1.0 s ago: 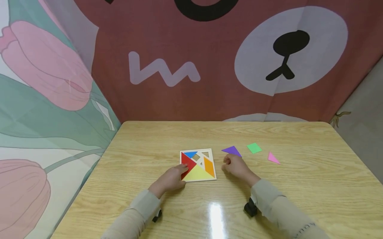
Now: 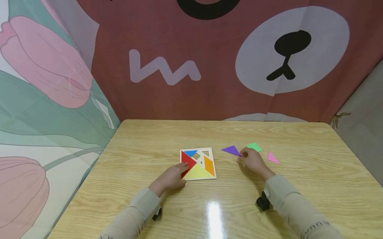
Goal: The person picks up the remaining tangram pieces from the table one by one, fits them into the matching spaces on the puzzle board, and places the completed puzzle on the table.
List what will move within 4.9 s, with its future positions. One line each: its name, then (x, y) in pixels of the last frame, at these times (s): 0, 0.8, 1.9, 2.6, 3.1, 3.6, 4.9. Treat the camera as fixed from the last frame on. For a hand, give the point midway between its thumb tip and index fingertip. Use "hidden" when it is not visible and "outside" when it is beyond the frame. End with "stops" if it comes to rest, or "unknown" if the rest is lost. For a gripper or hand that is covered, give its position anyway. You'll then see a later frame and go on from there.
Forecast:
green square tangram piece: (254, 147) (252, 147) (252, 146) (252, 148) (251, 151) (248, 150) (220, 153)
right hand: (241, 156) (252, 149) (255, 147) (256, 154) (256, 155) (250, 154) (221, 154)

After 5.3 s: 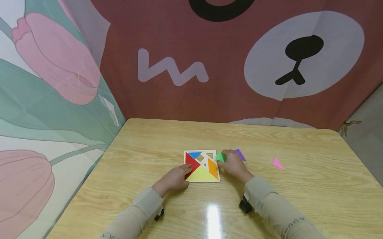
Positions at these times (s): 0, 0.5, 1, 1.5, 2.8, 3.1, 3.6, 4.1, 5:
green square tangram piece: (221, 157) (215, 158) (211, 158) (208, 158) (202, 158) (202, 158) (200, 157) stops
right hand: (221, 158) (216, 159) (213, 161) (210, 160) (205, 160) (205, 160) stops

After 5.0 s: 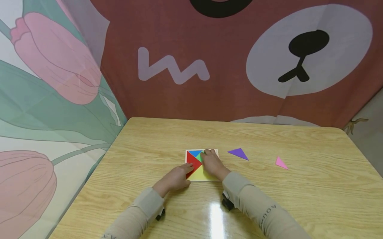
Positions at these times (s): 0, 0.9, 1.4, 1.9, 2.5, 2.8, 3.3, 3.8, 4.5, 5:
right hand: (204, 158) (203, 160) (203, 158) (203, 157) (207, 158) (213, 157) (221, 157) (229, 158) (236, 159) (242, 159)

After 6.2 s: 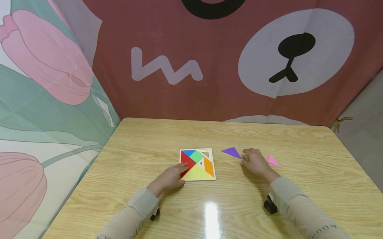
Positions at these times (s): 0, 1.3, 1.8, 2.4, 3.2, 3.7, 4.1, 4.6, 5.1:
pink triangle tangram piece: (272, 161) hidden hidden (272, 159) (271, 159) (272, 162) (273, 166) (268, 165) (261, 167)
right hand: (244, 156) (259, 156) (266, 158) (272, 159) (273, 162) (275, 165) (276, 166) (270, 162) (261, 162)

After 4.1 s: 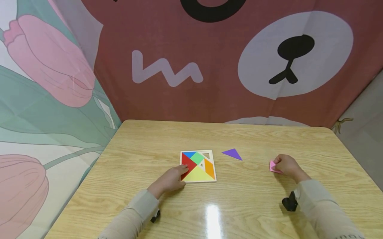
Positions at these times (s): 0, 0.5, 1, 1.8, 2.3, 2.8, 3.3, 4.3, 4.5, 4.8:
pink triangle tangram piece: (274, 167) (269, 167) (261, 168) (249, 168) (243, 169) (231, 167) (223, 166) (216, 164) stops
right hand: (277, 167) (270, 163) (262, 163) (251, 162) (245, 164) (235, 162) (227, 162) (220, 161) stops

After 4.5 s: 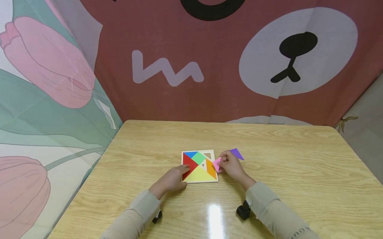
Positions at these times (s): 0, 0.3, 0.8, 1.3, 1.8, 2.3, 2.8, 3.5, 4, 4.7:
pink triangle tangram piece: (217, 165) (215, 165) (211, 164) (208, 163) (206, 163) (204, 164) (204, 163) stops
right hand: (220, 161) (218, 161) (215, 162) (213, 161) (210, 160) (208, 160) (207, 160) (205, 164) (206, 167) (206, 167)

